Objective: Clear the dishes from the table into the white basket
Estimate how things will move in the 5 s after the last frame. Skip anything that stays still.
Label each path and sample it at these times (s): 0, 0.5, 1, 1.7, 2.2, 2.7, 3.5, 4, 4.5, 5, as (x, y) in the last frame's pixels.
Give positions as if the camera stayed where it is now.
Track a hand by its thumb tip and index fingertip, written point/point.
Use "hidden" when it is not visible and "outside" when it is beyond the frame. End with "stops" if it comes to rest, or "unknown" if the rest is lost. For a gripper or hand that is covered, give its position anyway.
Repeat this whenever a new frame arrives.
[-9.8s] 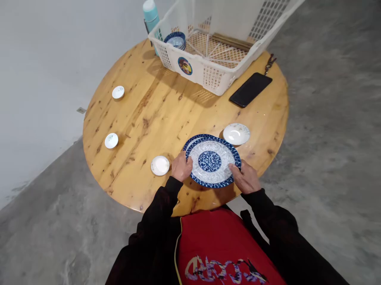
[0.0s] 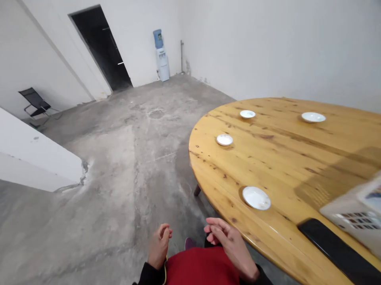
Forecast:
left hand: (172, 225)/(173, 227) (158, 194)/(161, 196) (155, 159)/(158, 162) (163, 122)/(165, 126) (175, 106)/(175, 111) (182, 101)/(182, 106) (212, 86)/(212, 91) (231, 80)/(230, 85) (258, 76)/(257, 81) (284, 72)/(281, 77)
right hand: (210, 223)/(207, 223) (176, 181)/(176, 183) (173, 143)/(172, 145) (170, 121)/(171, 125) (184, 108)/(183, 109) (190, 97)/(189, 97) (214, 87)/(214, 88) (237, 80)/(237, 80) (259, 77)/(260, 78) (277, 72)/(276, 77)

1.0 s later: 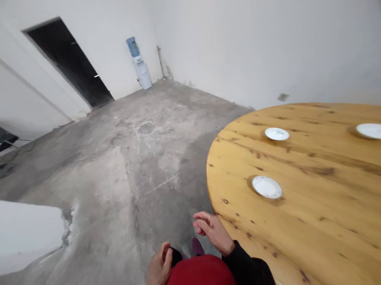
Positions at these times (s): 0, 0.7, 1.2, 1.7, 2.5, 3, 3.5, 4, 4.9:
left hand: (170, 248)/(173, 245) (165, 164)/(167, 167) (174, 134)/(175, 139) (180, 121)/(180, 127) (214, 98)/(214, 103) (235, 88)/(233, 93) (268, 79)/(267, 85) (302, 70)/(297, 77) outside/(375, 103)
right hand: (198, 221)/(194, 218) (178, 167)/(178, 168) (187, 136)/(186, 136) (191, 116)/(189, 116) (217, 99)/(216, 99) (245, 87)/(244, 87) (273, 80)/(273, 82) (295, 72)/(292, 78) (323, 77)/(311, 89)

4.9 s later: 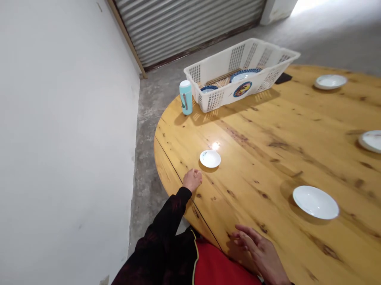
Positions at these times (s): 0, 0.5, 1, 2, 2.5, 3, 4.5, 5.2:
small white dish: (210, 158) (210, 159) (215, 161) (309, 192) (304, 192) (307, 198) outside outside
left hand: (201, 171)/(201, 174) (206, 161)/(206, 164) (205, 162)/(208, 162) (294, 184)/(294, 189) (292, 184)/(290, 185) (299, 192)/(299, 196) outside outside
right hand: (237, 230)/(235, 228) (232, 219)/(231, 221) (230, 220)/(230, 221) (331, 203)/(334, 202) (320, 203)/(319, 198) (327, 208)/(311, 202) unknown

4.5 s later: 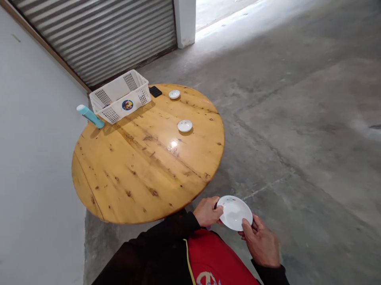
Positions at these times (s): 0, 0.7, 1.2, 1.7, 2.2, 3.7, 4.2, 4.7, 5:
small white dish: (235, 213) (208, 147) (191, 126) (185, 130) (184, 132) (218, 123) (231, 90) (214, 85) (198, 84)
left hand: (220, 208)/(221, 212) (200, 148)/(201, 149) (184, 129)/(183, 130) (181, 132)/(178, 135) (180, 133)/(180, 135) (215, 121)/(214, 125) (228, 90)/(228, 93) (211, 86)/(212, 90) (196, 87)/(196, 88)
right hand: (240, 218)/(239, 216) (214, 145)/(215, 148) (196, 125)/(196, 127) (190, 128)/(189, 127) (189, 128)/(188, 131) (223, 118)/(218, 123) (233, 84)/(226, 93) (213, 79)/(211, 87) (199, 79)/(197, 86)

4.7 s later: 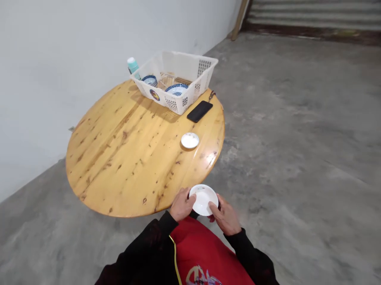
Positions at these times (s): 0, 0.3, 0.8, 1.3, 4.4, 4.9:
small white dish: (203, 199) (203, 171) (195, 141) (190, 143) (221, 141) (227, 117)
left hand: (194, 194)/(196, 196) (193, 168)/(195, 169) (186, 142)/(188, 142) (182, 144)/(183, 143) unknown
right hand: (210, 198)/(207, 194) (207, 170)/(207, 170) (200, 141)/(199, 139) (196, 141)/(195, 138) (222, 132)/(217, 139) (229, 109)/(222, 119)

